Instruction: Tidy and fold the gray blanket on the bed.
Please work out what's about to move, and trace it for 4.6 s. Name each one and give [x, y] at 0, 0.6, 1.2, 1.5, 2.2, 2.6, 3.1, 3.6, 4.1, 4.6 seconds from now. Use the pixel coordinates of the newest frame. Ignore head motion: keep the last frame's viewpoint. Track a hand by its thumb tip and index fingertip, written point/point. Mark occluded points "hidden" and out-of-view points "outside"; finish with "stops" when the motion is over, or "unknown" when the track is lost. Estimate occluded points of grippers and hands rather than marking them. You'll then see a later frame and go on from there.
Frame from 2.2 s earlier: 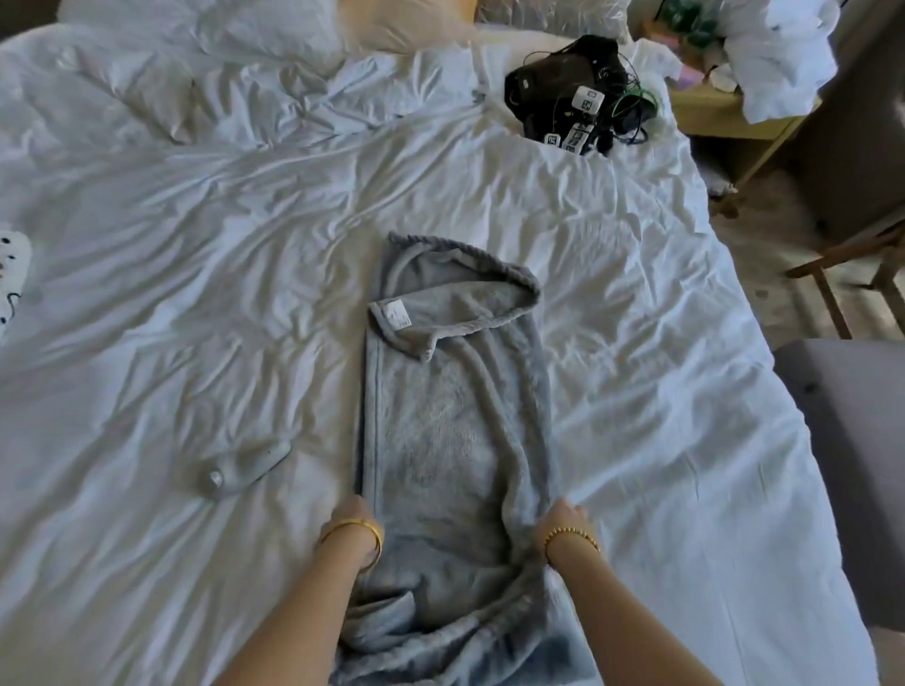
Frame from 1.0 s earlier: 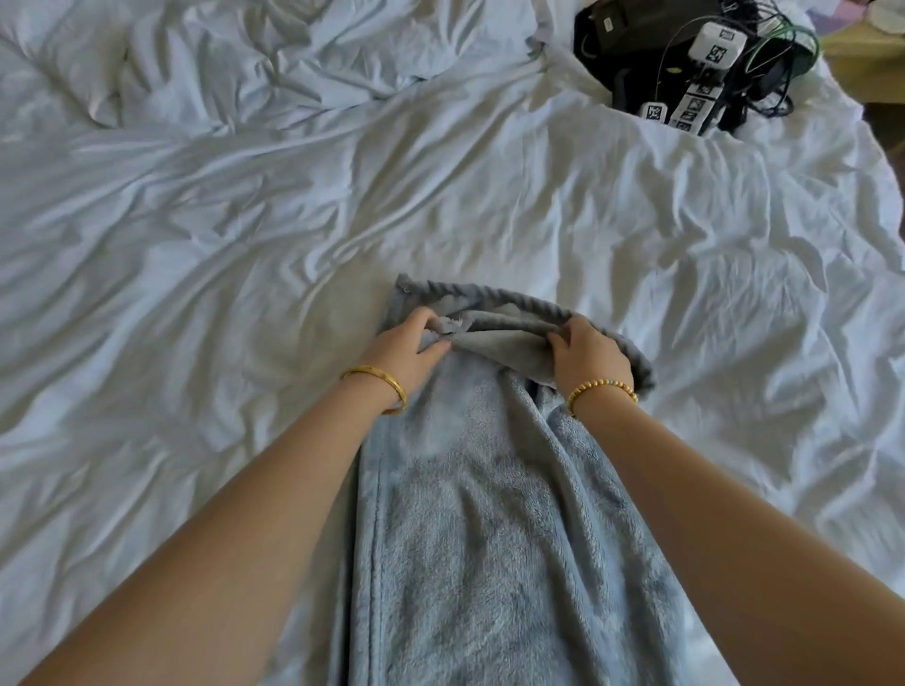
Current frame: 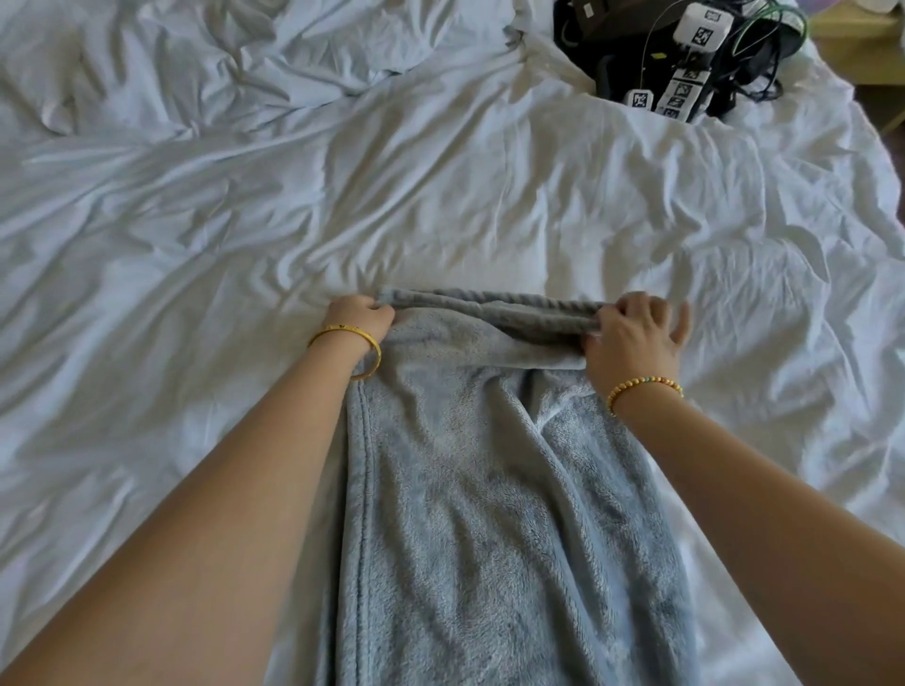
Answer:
gray fleece blanket: [506, 509] [512, 496] outside outside outside outside outside outside outside outside
left hand: [385, 303]/[385, 323] [348, 189]/[348, 217] [306, 314]/[269, 234] [316, 490]/[322, 462] outside outside outside outside outside outside
right hand: [605, 338]/[603, 327] [688, 200]/[675, 202] [799, 301]/[800, 270] [780, 511]/[780, 511] outside outside outside outside outside outside

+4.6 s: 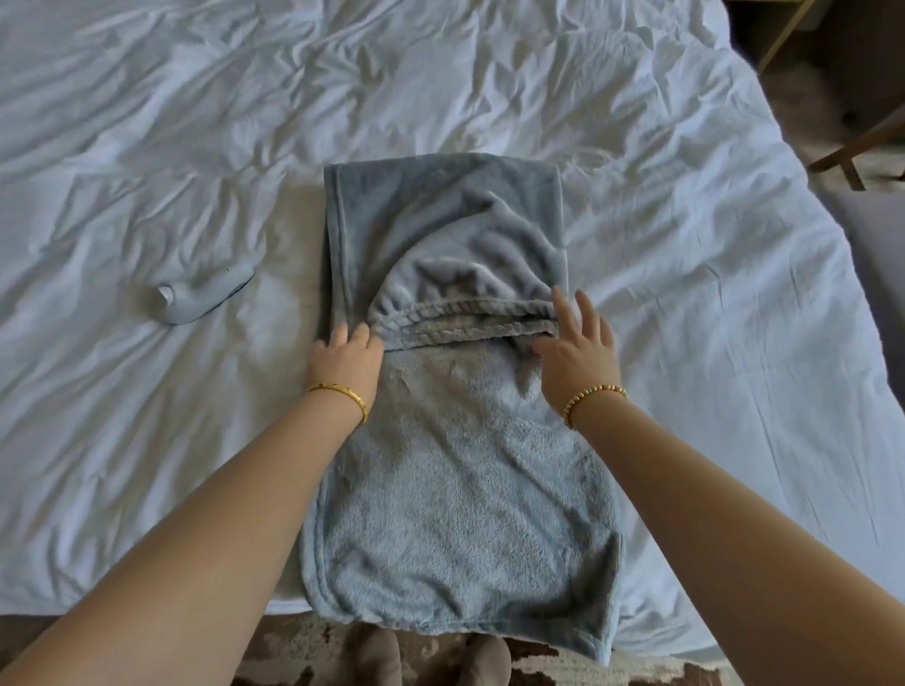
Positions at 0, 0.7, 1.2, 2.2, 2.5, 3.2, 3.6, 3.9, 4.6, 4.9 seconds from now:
gray fleece blanket: [455, 389] [448, 403] [453, 446] [458, 458] [455, 428] [456, 376] outside outside outside outside
left hand: [363, 361]/[371, 333] [326, 385]/[337, 370] [311, 572]/[333, 556] [356, 419]/[370, 394] [350, 339]/[320, 313] [323, 260]/[319, 231] outside outside outside outside
right hand: [550, 360]/[534, 355] [568, 400]/[547, 363] [587, 555]/[574, 529] [548, 429]/[547, 434] [541, 324]/[553, 310] [569, 256]/[561, 264] outside outside outside outside

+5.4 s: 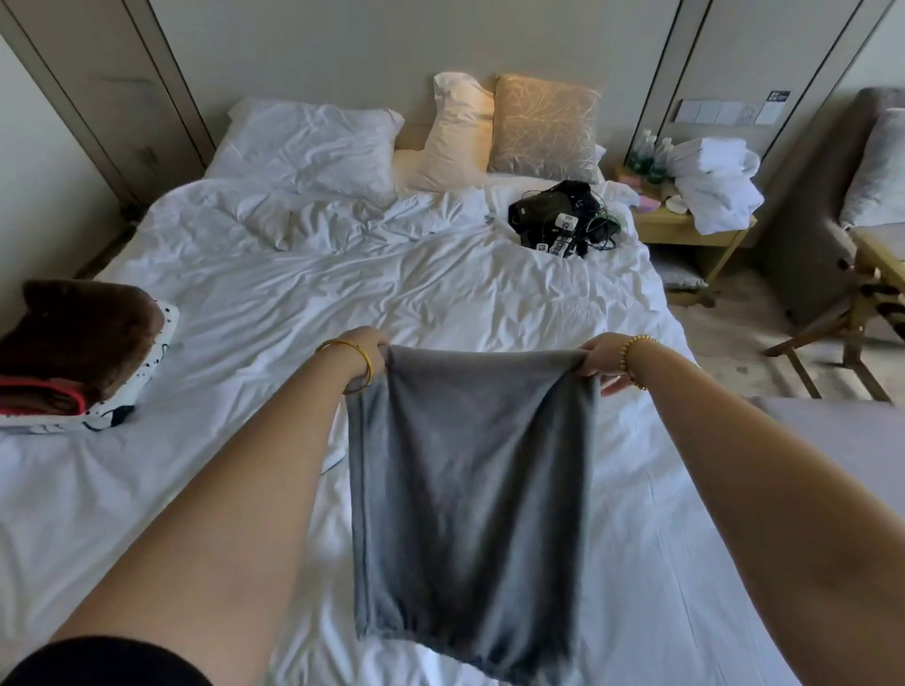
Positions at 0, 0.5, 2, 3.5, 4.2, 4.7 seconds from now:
gray fleece blanket: [474, 495] [469, 490] [458, 533] outside outside outside
left hand: [381, 359]/[383, 368] [391, 447]/[399, 433] [439, 483]/[427, 457] outside outside outside
right hand: [583, 372]/[569, 365] [567, 443]/[555, 440] [492, 482]/[499, 456] [70, 450]/[84, 448] [16, 352]/[21, 339] [23, 235]/[23, 204]

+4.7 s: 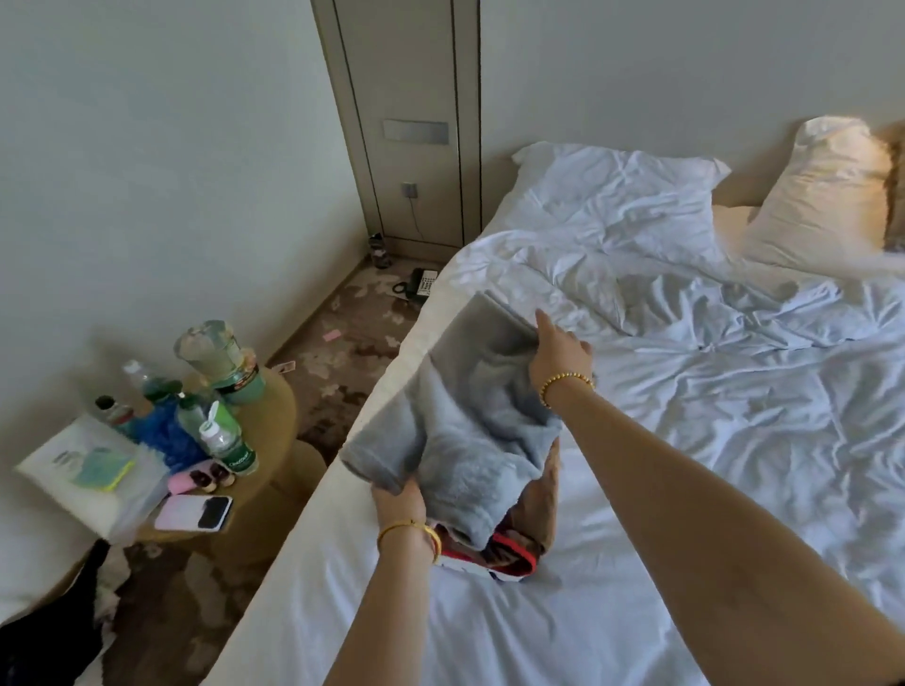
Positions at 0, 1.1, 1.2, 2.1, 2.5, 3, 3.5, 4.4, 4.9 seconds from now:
gray fleece blanket: [464, 417] [490, 450] [486, 445] [490, 463] [494, 470] [501, 462] [493, 475] [506, 504] outside
brown blanket with red trim: [526, 516] [526, 516] [526, 516] [526, 516] [526, 516] [526, 516] [438, 406] [435, 433] outside
white blanket with black dots: [474, 567] [474, 567] [474, 567] [474, 567] [474, 567] [474, 567] [437, 402] [392, 559] outside
left hand: [422, 469]/[402, 465] [488, 515]/[481, 553] [481, 459]/[476, 490] [496, 435]/[493, 404] [496, 441]/[492, 421] [496, 437]/[493, 421] [462, 451]/[406, 428] [463, 470]/[449, 465] outside/[612, 665]
right hand: [550, 355]/[544, 309] [566, 478]/[585, 469] [553, 448]/[563, 424] [499, 434]/[516, 407] [504, 453]/[514, 435] [512, 450]/[519, 437] [517, 461]/[547, 457] [540, 500]/[546, 507] unknown

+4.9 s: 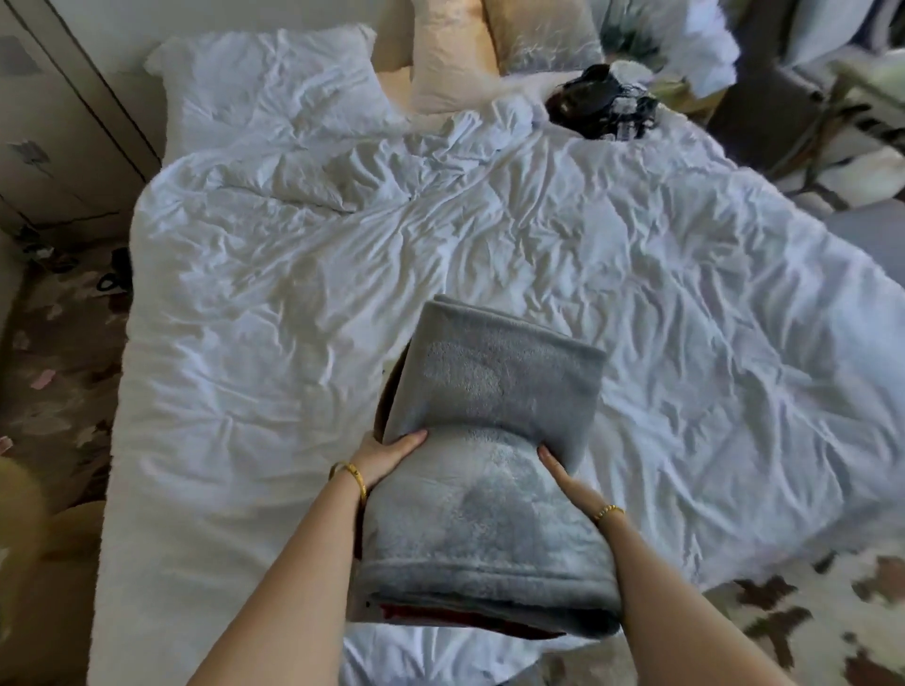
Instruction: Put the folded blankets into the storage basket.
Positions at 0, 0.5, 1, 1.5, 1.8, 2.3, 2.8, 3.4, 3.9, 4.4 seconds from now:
gray fleece blanket: [488, 460] outside outside outside outside outside outside outside outside outside
brown blanket with red trim: [387, 403] [863, 537] outside outside outside outside outside outside outside outside
white blanket with black dots: [432, 612] [660, 681] [855, 652] outside outside outside outside outside outside outside
left hand: [427, 433]/[409, 433] outside outside outside outside outside outside outside outside outside

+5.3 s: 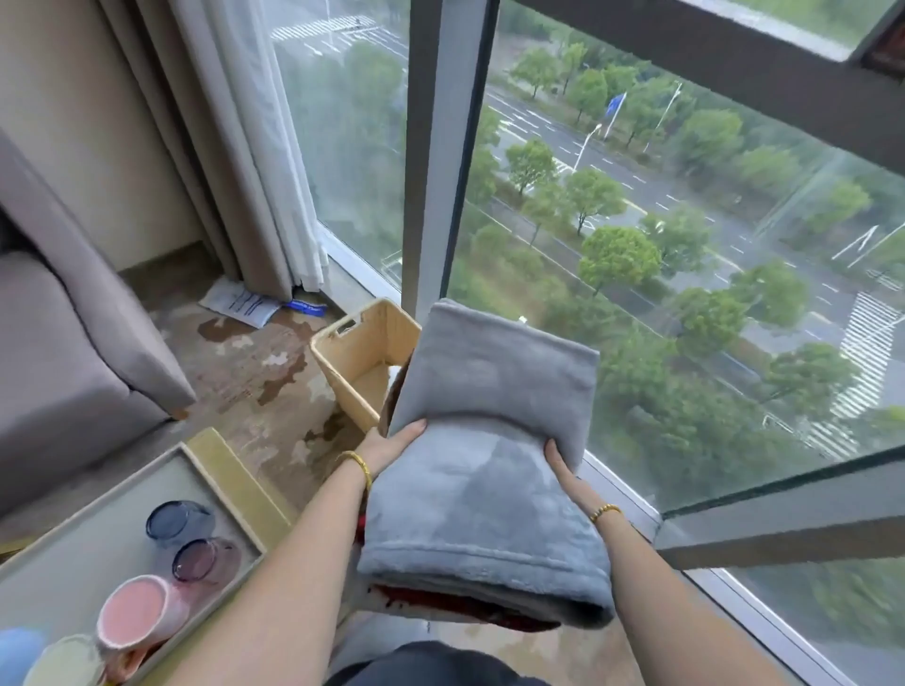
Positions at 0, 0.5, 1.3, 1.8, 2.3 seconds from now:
gray fleece blanket: [488, 460] [446, 318] [399, 323] [388, 363] [387, 381]
brown blanket with red trim: [393, 396] [360, 306] [343, 338] hidden hidden
left hand: [427, 423]/[413, 428] [394, 300]/[374, 333] [367, 338]/[368, 349] [362, 390]/[367, 386] [362, 393]/[358, 411]
right hand: [543, 442]/[547, 460] [469, 292]/[473, 316] [414, 303]/[419, 312] [401, 344]/[402, 343] [403, 368]/[406, 365]

